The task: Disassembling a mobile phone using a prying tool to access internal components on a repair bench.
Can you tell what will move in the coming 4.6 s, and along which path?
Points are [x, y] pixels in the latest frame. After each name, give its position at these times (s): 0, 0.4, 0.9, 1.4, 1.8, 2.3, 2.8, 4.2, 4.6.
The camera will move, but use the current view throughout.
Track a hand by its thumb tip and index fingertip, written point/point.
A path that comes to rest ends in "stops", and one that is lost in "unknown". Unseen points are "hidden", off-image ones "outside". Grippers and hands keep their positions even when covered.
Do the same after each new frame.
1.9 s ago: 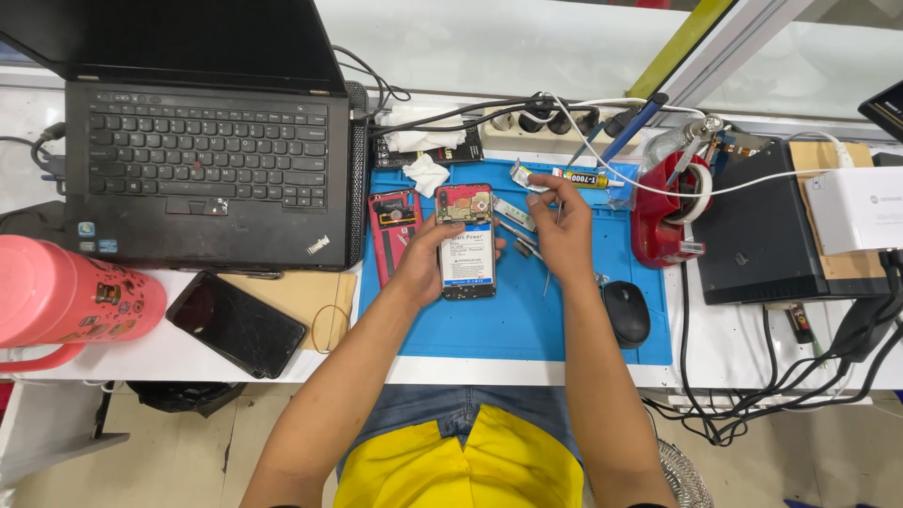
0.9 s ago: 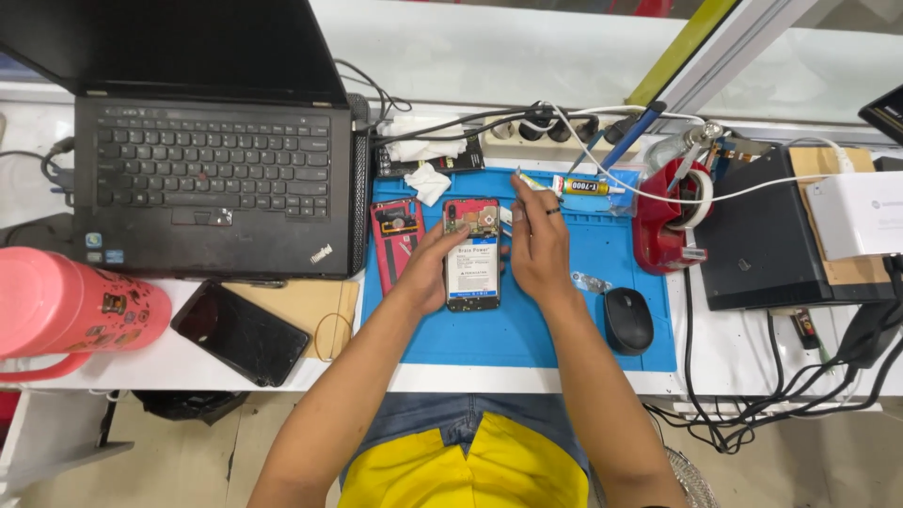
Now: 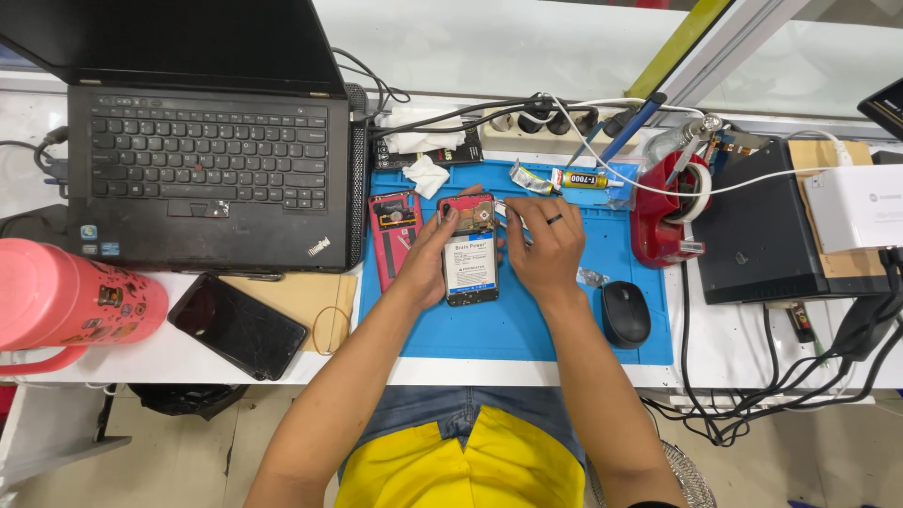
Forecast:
right hand: [513, 205]/[506, 198] [516, 205]/[505, 201] [505, 212]/[500, 208] [507, 213]/[502, 208] [502, 208]/[495, 203] [500, 206]/[495, 208] [508, 205]/[499, 186] [481, 206]/[477, 201] [478, 203]/[477, 203]

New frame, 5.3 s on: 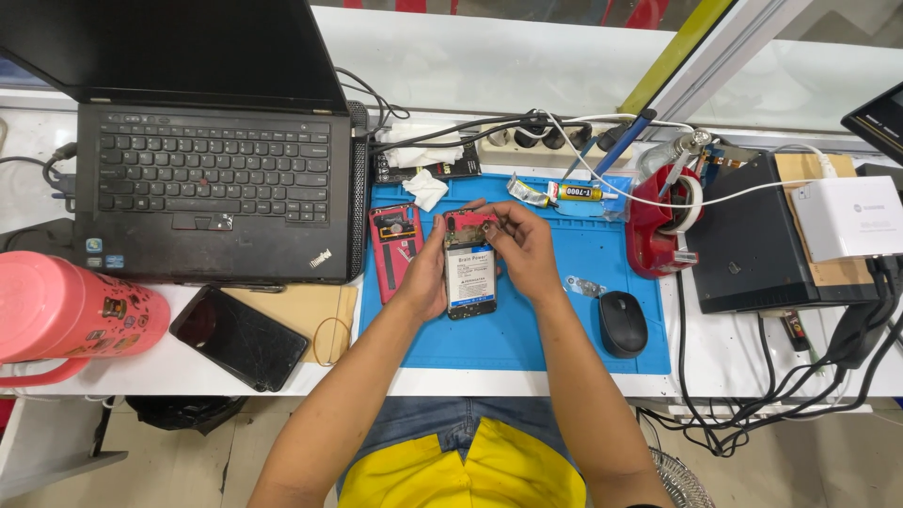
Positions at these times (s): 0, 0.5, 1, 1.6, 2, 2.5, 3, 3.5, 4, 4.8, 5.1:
opened phone with exposed battery: [470, 264] [469, 264] [470, 265] [469, 263] [466, 259] [451, 250] [418, 231] [422, 232] [444, 247] [404, 228] [402, 231]
small red motherboard cover: [470, 222] [473, 222] [478, 222] [478, 219] [486, 320] [472, 317] [491, 249] hidden hidden [466, 254] [466, 254]
left hand: [443, 212]/[486, 219] [445, 206]/[476, 209] [442, 208]/[487, 213] [445, 218]/[480, 221] [436, 209]/[477, 212] [409, 206]/[454, 188] [360, 197]/[405, 168] [362, 198]/[411, 167] [401, 208]/[450, 194] [349, 206]/[399, 182] [350, 207]/[398, 184]
right hand: [483, 217]/[470, 209] [460, 226]/[462, 210] [473, 224]/[470, 220] [483, 215]/[483, 211] [485, 226]/[487, 216] [486, 324]/[485, 313] [506, 262]/[503, 262] [477, 266]/[473, 261] [500, 294]/[485, 278] [555, 229]/[552, 237] [473, 224]/[464, 210]

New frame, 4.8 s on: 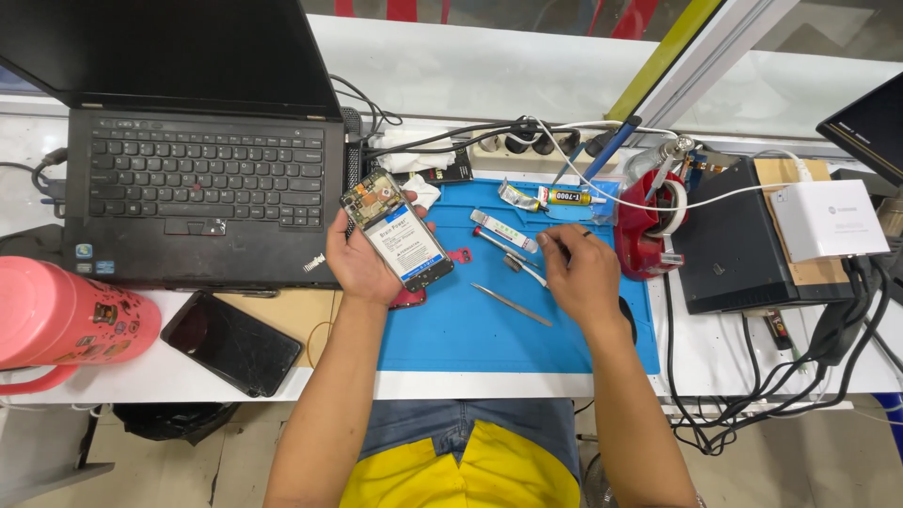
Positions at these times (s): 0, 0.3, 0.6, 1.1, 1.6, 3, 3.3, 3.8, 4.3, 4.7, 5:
opened phone with exposed battery: [397, 231] [395, 234] [411, 242] [435, 249] [436, 250] [439, 249] [425, 239] [437, 248] [439, 247] [441, 251] [447, 253]
crumpled white tissue: [420, 190] [420, 190] [420, 184] [434, 179] [520, 199] [522, 198] [511, 213] [501, 220] [504, 216] [499, 222] [486, 223]
left hand: [342, 210]/[392, 187] [343, 211]/[390, 188] [362, 211]/[412, 195] [400, 211]/[450, 202] [399, 212]/[451, 203] [408, 209]/[454, 202] [382, 204]/[437, 194] [401, 207]/[454, 202] [403, 206]/[456, 203] [405, 212]/[455, 209] [420, 213]/[465, 215]
right hand: [544, 232]/[542, 240] [465, 228]/[456, 214] [436, 213]/[426, 201] [448, 192]/[445, 182] [503, 201]/[510, 194] [514, 198]/[521, 187] [509, 213]/[509, 199] [497, 216]/[489, 206] [498, 206]/[496, 210] [502, 214]/[489, 210] [488, 218]/[486, 209]

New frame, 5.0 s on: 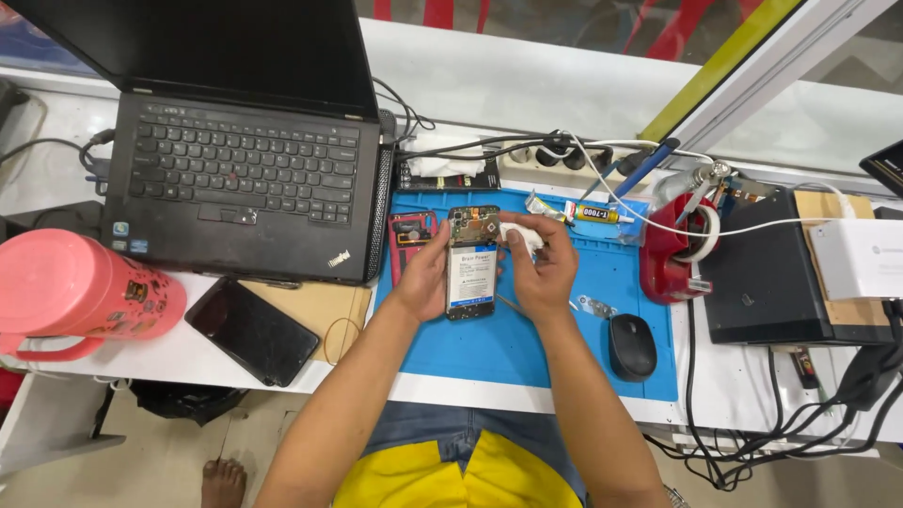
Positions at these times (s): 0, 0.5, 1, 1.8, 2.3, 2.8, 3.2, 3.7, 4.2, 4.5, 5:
crumpled white tissue: [522, 238] [497, 257] [496, 259] [492, 262] [492, 262] [507, 253] [494, 261] [482, 246] [486, 248] [529, 246] [495, 250]
left hand: [448, 221]/[492, 227] [460, 237]/[488, 215] [462, 239]/[489, 212] [462, 238]/[489, 211] [465, 239]/[489, 211] [462, 234]/[491, 214] [466, 241]/[493, 215] [465, 240]/[494, 216] [465, 243]/[494, 219] [461, 234]/[491, 218] [462, 234]/[499, 244]
right hand: [516, 232]/[515, 223] [488, 244]/[484, 244] [488, 242]/[481, 244] [485, 245]/[475, 248] [484, 242]/[476, 247] [501, 240]/[493, 244] [490, 239]/[480, 245] [484, 241]/[475, 251] [489, 240]/[478, 246] [522, 233]/[519, 234] [496, 238]/[487, 241]

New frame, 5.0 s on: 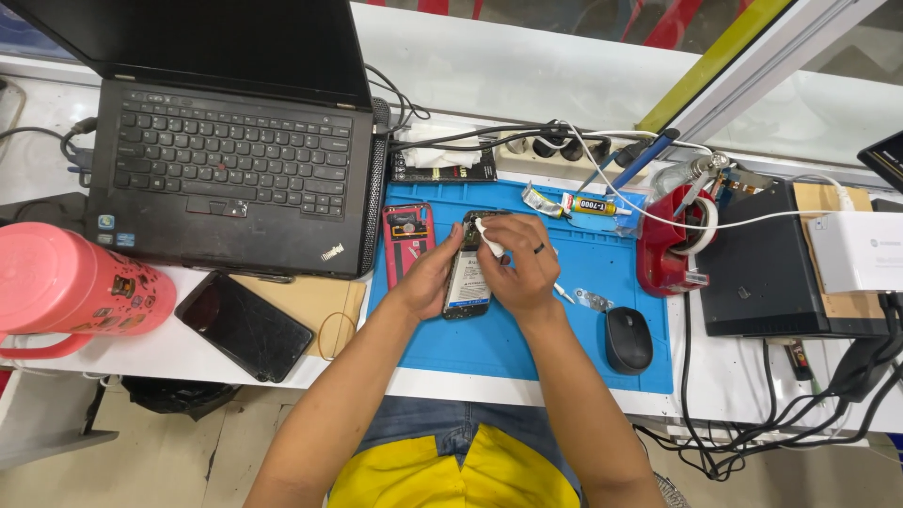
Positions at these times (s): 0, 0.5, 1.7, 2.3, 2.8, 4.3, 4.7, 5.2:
opened phone with exposed battery: [471, 265] [469, 265] [469, 264] [429, 225] [459, 247] [472, 278] stops
small red motherboard cover: hidden hidden hidden [478, 258] hidden [529, 196] [493, 230] [477, 234]
crumpled white tissue: [491, 241] [494, 241] [491, 246] [521, 244] [553, 230] [561, 225] [533, 239] [534, 222]
left hand: [457, 225]/[495, 235] [458, 227]/[492, 233] [455, 229]/[487, 229] [381, 192]/[437, 182] [465, 249]/[454, 208] [470, 250]/[456, 223] [472, 242]/[479, 215] [480, 239]/[492, 236]
right hand: [491, 229]/[482, 233] [497, 227]/[486, 235] [487, 235]/[482, 243] [505, 240]/[498, 234] [530, 219]/[534, 214] [532, 205]/[539, 206] [496, 233]/[502, 227] [528, 219]/[523, 180]

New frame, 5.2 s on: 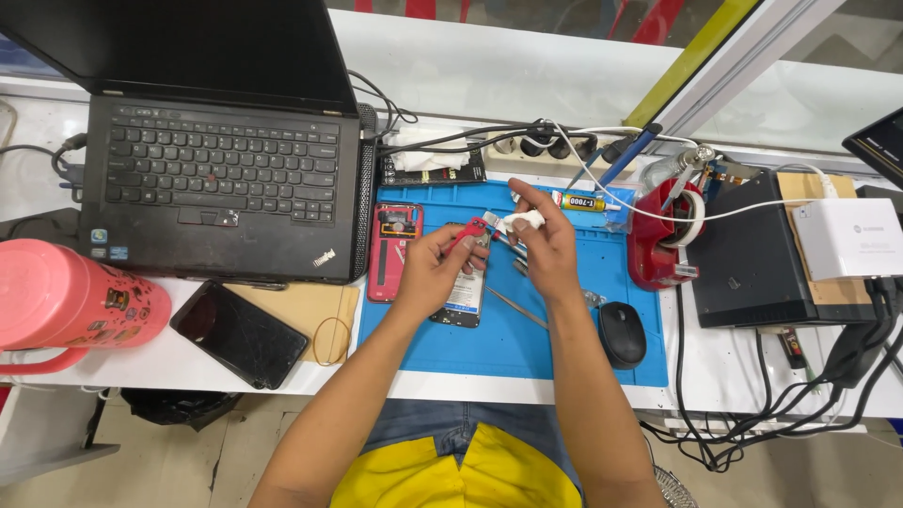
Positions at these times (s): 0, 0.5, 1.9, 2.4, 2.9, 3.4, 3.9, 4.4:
crumpled white tissue: [525, 220] [503, 230] [498, 234] [519, 223] [501, 223] [483, 231] stops
right hand: [518, 217]/[512, 179] [488, 227]/[494, 220] [483, 225]/[483, 220] [513, 209]/[494, 199] [492, 222]/[491, 207] [486, 231]/[477, 221] [491, 234]/[470, 227] [491, 236]/[468, 229]

